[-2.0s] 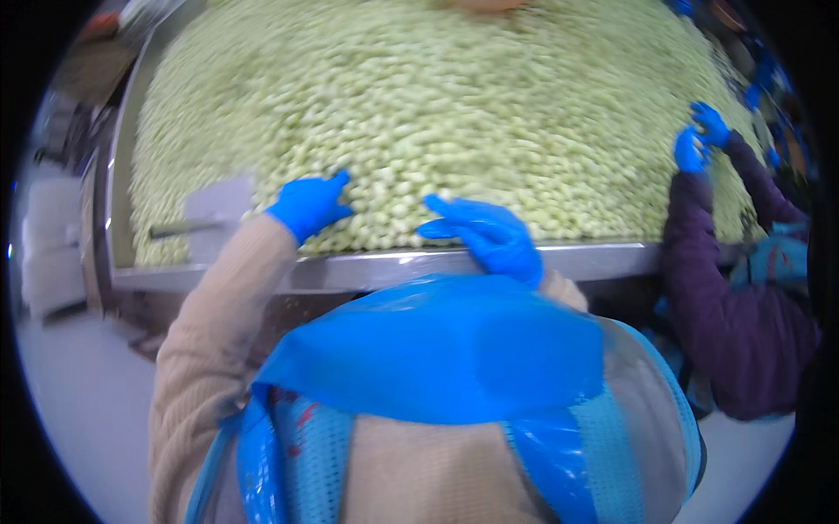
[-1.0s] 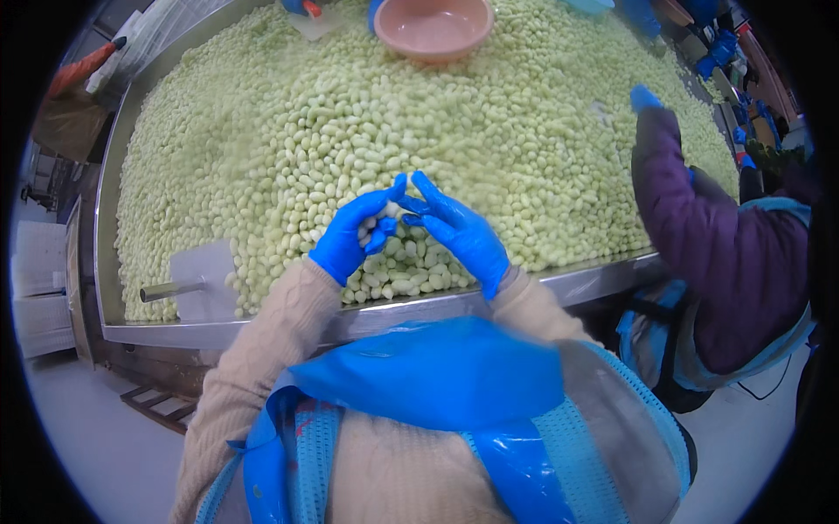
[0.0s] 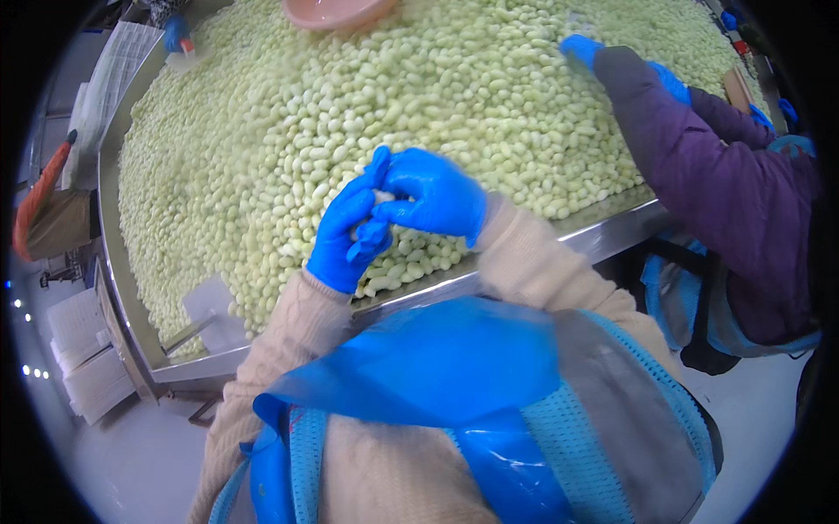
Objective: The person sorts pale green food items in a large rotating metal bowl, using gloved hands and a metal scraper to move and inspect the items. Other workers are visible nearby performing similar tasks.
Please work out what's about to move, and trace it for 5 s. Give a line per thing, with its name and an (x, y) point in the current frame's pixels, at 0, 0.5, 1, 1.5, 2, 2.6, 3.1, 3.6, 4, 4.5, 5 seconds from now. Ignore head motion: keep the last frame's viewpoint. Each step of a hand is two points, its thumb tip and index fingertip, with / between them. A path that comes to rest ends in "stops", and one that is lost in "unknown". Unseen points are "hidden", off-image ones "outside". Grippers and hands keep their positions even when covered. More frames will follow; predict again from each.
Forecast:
handful of pale green food pieces: (372, 214) (303, 67) (320, 9) hidden hidden hidden hidden hidden hidden hidden hidden
left hand: (363, 197)/(381, 158) (285, 42)/(314, 21) (251, 11)/(263, 3) (238, 242)/(247, 212) (309, 286)/(313, 264) (330, 280)/(334, 255) (315, 289)/(317, 269) (304, 290)/(302, 264) (313, 288)/(314, 266) (316, 296)/(321, 275) (328, 284)/(331, 261)
right hand: (375, 212)/(390, 205) (388, 136)/(368, 106) (400, 132)/(380, 114) (355, 201)/(323, 189) (591, 114)/(572, 89) (461, 172)/(439, 158) (392, 239)/(355, 208) (379, 223)/(364, 226) (543, 83)/(533, 65) (348, 119)/(317, 105) (561, 85)/(541, 57)

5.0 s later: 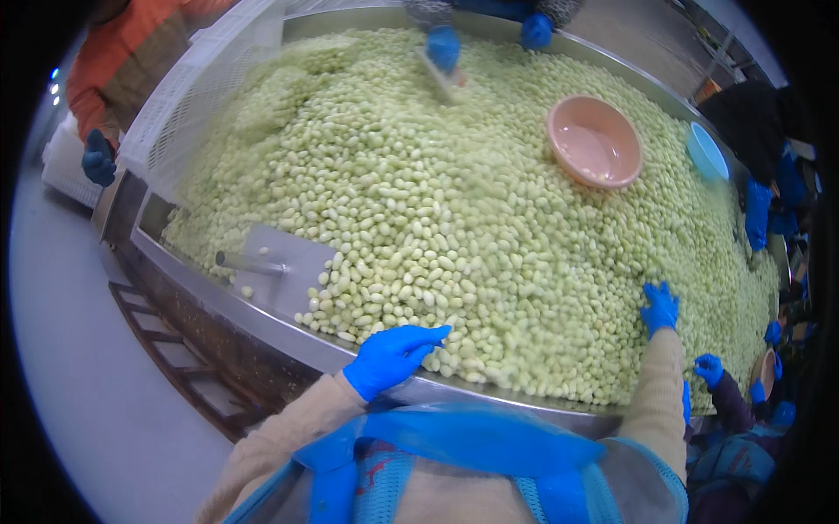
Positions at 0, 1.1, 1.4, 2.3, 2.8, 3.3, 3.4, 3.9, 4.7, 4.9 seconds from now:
metal scraper with tube handle: (281, 269) (281, 269) (281, 269) (281, 269) (281, 269) (293, 262) (295, 255) (220, 140) (198, 69) (201, 48)
left hand: (428, 345)/(444, 330) (427, 342)/(439, 326) (431, 341)/(443, 327) (419, 330)/(434, 316) (242, 268)/(226, 249) (288, 215)/(299, 212) (276, 208)/(285, 210) (200, 98)/(210, 109) (176, 33)/(194, 31) (179, 8)/(191, 10)
right hand: (641, 310)/(643, 283) (605, 296)/(603, 268) (491, 359)/(470, 329) (564, 354)/(559, 325) (540, 378)/(530, 357) (515, 380)/(503, 361) (513, 372)/(500, 352) (535, 372)/(533, 353) (542, 378)/(544, 361) (539, 378)/(539, 362)

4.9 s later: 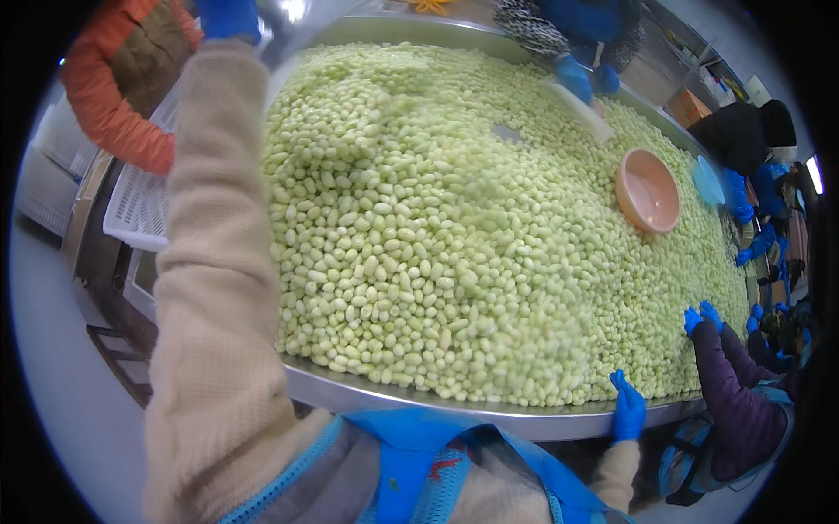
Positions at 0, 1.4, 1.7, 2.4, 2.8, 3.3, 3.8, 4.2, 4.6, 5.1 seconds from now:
metal scraper with tube handle: (291, 20) (391, 17) outside (359, 52) (309, 139) (296, 110) (293, 193) (204, 205) (229, 208) (258, 157)
left hand: outside outside outside (343, 18)/(353, 19) (301, 107)/(304, 106) (267, 76)/(277, 69) (266, 157)/(277, 148) (191, 194)/(199, 184) (204, 184)/(213, 173) (233, 132)/(235, 131)

